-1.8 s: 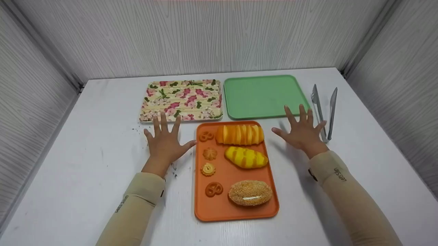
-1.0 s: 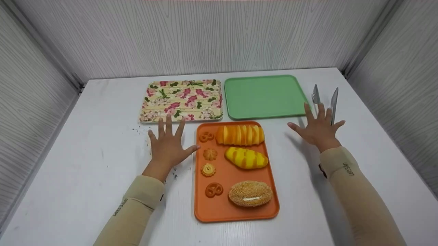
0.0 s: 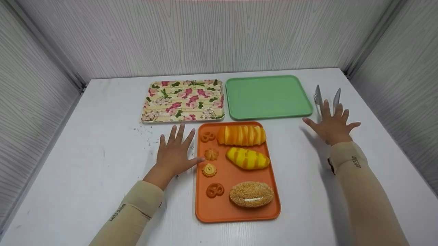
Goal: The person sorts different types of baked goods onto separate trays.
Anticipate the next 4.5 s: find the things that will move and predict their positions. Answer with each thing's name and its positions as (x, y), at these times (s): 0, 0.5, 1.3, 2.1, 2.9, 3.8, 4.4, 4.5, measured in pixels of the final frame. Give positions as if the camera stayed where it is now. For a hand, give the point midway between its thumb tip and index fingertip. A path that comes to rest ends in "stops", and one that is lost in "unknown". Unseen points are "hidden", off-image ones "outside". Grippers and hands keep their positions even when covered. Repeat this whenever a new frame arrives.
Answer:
metal tongs: (327, 109) (327, 109) (327, 109) (327, 111) (331, 109) (330, 105) (317, 101) (312, 102)
right hand: (311, 106) (319, 106) (328, 105) (327, 105) (333, 104) (328, 99) (314, 96) (311, 97)

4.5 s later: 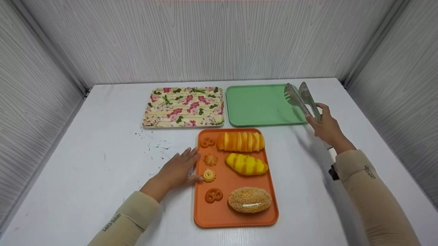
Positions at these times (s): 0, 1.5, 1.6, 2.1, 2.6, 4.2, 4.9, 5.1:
metal tongs: (309, 110) (279, 138) (279, 139) (279, 141) (278, 141) (285, 110) (297, 109) (300, 110)
orange striped bread loaf: (241, 141) (241, 141) (241, 141) (241, 141) (240, 141) (259, 100) (276, 94) (280, 94)
right hand: (308, 105) (278, 137) (278, 139) (276, 140) (276, 141) (286, 111) (295, 106) (297, 106)

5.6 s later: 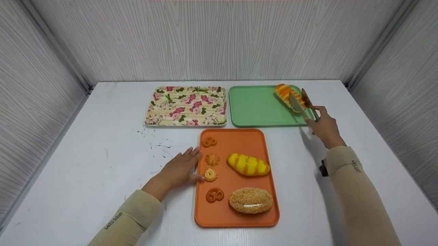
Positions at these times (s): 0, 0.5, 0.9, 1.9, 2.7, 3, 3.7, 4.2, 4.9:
metal tongs: (308, 112) (309, 114) (310, 113) (307, 111) (287, 123) (283, 130) (281, 148) (280, 158) (279, 168)
right hand: (306, 109) (307, 110) (308, 110) (304, 107) (287, 123) (284, 130) (280, 147) (278, 156) (276, 165)

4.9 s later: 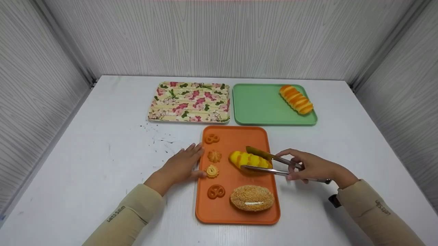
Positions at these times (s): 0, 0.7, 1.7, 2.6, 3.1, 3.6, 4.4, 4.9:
metal tongs: (281, 167) (281, 165) (281, 139) (287, 117) (292, 114) (296, 116) stops
yellow striped croissant: (250, 162) (250, 161) (252, 133) (267, 108) (276, 103) (282, 105) (281, 108) (281, 108)
right hand: (279, 164) (279, 163) (281, 139) (287, 118) (293, 112) (296, 113) (295, 115) (298, 113)

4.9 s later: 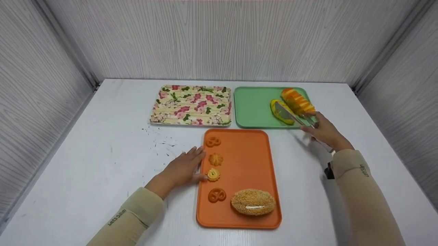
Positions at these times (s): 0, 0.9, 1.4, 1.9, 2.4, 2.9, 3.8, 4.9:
metal tongs: (299, 117) (294, 119) (288, 130) (287, 143) (282, 160) (282, 177) (284, 197) (282, 189)
oval sesame bun: (253, 202) (253, 202) (253, 202) (253, 202) (253, 202) (253, 202) (253, 202) (252, 190)
right hand: (300, 116) (294, 119) (290, 131) (288, 144) (285, 160) (286, 174) (290, 192) (285, 187)

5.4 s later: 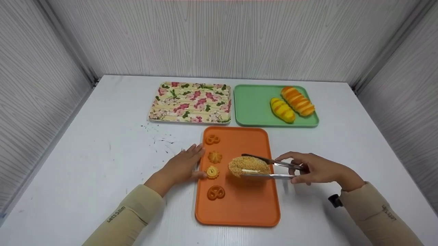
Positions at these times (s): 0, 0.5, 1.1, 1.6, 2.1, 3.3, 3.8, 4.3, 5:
metal tongs: (279, 169) (277, 151) (273, 133) (271, 123) (273, 118) (275, 117) (276, 113) (264, 113) (251, 127)
oval sesame bun: (248, 167) (249, 146) (249, 126) (251, 114) (255, 109) stops
right hand: (281, 168) (279, 150) (275, 134) (272, 123) (271, 117) (273, 114) (274, 110) (263, 111) (250, 126)

